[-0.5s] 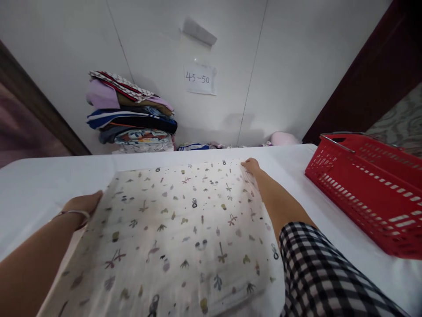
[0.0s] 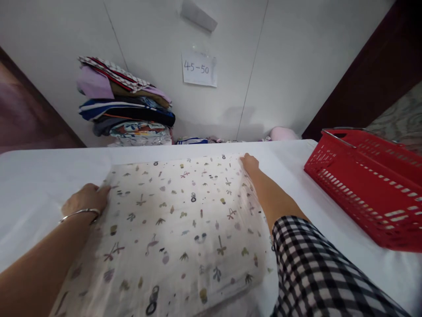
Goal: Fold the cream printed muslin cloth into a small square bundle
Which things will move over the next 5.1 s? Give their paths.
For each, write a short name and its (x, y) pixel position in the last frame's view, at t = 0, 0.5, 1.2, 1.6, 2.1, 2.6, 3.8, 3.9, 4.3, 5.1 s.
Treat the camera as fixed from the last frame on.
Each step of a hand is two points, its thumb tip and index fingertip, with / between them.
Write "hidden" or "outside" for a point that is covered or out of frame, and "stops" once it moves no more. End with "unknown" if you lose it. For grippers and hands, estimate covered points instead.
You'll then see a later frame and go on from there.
cream printed muslin cloth: (181, 216) (181, 216) (183, 217) (186, 218) (188, 215) (203, 215) (194, 217) stops
right hand: (242, 158)/(244, 158) (259, 175)/(257, 181) (267, 195)/(271, 199) unknown

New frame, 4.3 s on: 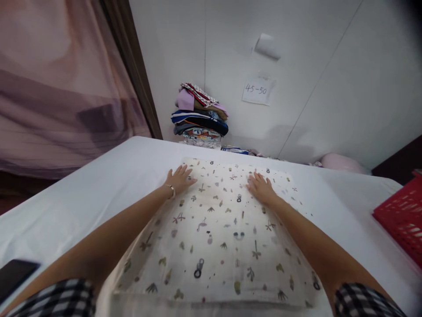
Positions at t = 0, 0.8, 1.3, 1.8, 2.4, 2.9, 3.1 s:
cream printed muslin cloth: (229, 213) (236, 213) (243, 234) (244, 248) (243, 253) (238, 251) (238, 250)
left hand: (195, 180)/(191, 170) (167, 238)/(169, 217) (116, 301)/(120, 281) (123, 295)/(128, 286) (114, 303)/(122, 300) (125, 298)/(129, 298) (121, 298)/(129, 294)
right hand: (248, 185)/(249, 178) (274, 242)/(272, 226) (258, 279)/(252, 258) (168, 306)/(163, 295) (133, 297)/(136, 287) (134, 290)/(136, 285) (134, 290)/(133, 283)

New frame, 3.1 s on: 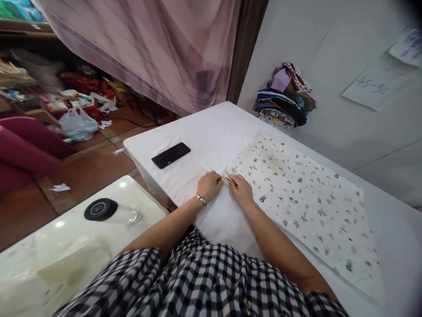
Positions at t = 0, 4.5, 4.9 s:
cream printed muslin cloth: (301, 195) (288, 179) (295, 186)
right hand: (230, 180)/(227, 178) (372, 278)/(381, 289) (382, 302)/(392, 306)

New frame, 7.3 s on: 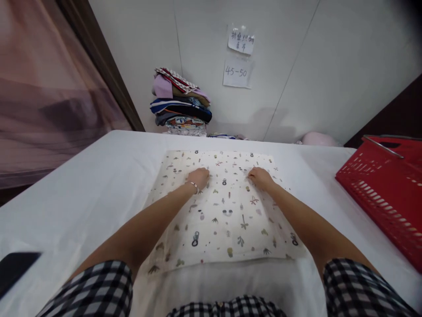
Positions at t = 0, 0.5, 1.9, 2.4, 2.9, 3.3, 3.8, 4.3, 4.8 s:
left hand: (207, 176)/(207, 178) (202, 165)/(202, 166) (196, 152)/(197, 152) (198, 160)/(196, 154) (202, 166)/(199, 158) (201, 165)/(195, 157) (200, 164)/(194, 156) (188, 190)/(186, 177) (189, 209)/(186, 193)
right hand: (250, 175)/(248, 178) (248, 166)/(248, 169) (240, 153)/(239, 154) (222, 162)/(221, 156) (226, 164)/(226, 158) (246, 159)/(249, 154) (253, 158)/(256, 154) (262, 181)/(265, 173) (265, 202)/(265, 190)

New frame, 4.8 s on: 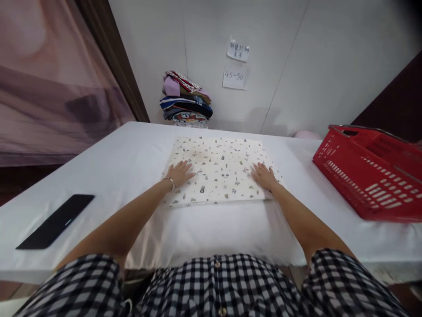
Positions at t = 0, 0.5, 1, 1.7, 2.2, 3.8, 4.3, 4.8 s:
left hand: (195, 175)/(192, 166) (218, 201)/(219, 196) (222, 200)/(223, 199) (241, 197)/(242, 196) stops
right hand: (253, 173)/(254, 166) (251, 201)/(247, 195) (255, 198)/(248, 194) (285, 195)/(279, 190) (293, 197)/(286, 193) (282, 191)/(290, 193) (286, 189)/(290, 190) (291, 194)/(295, 196)

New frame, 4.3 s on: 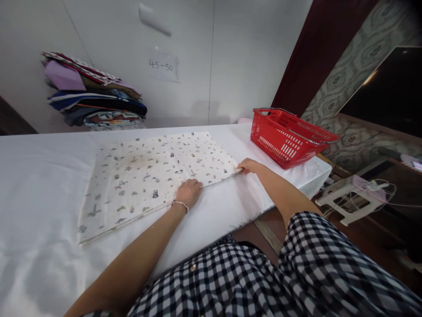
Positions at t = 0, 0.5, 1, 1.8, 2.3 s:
left hand: (201, 187)/(202, 187) (201, 186)/(200, 188) (202, 182)/(201, 181) (186, 164)/(184, 163) (196, 158)/(195, 153)

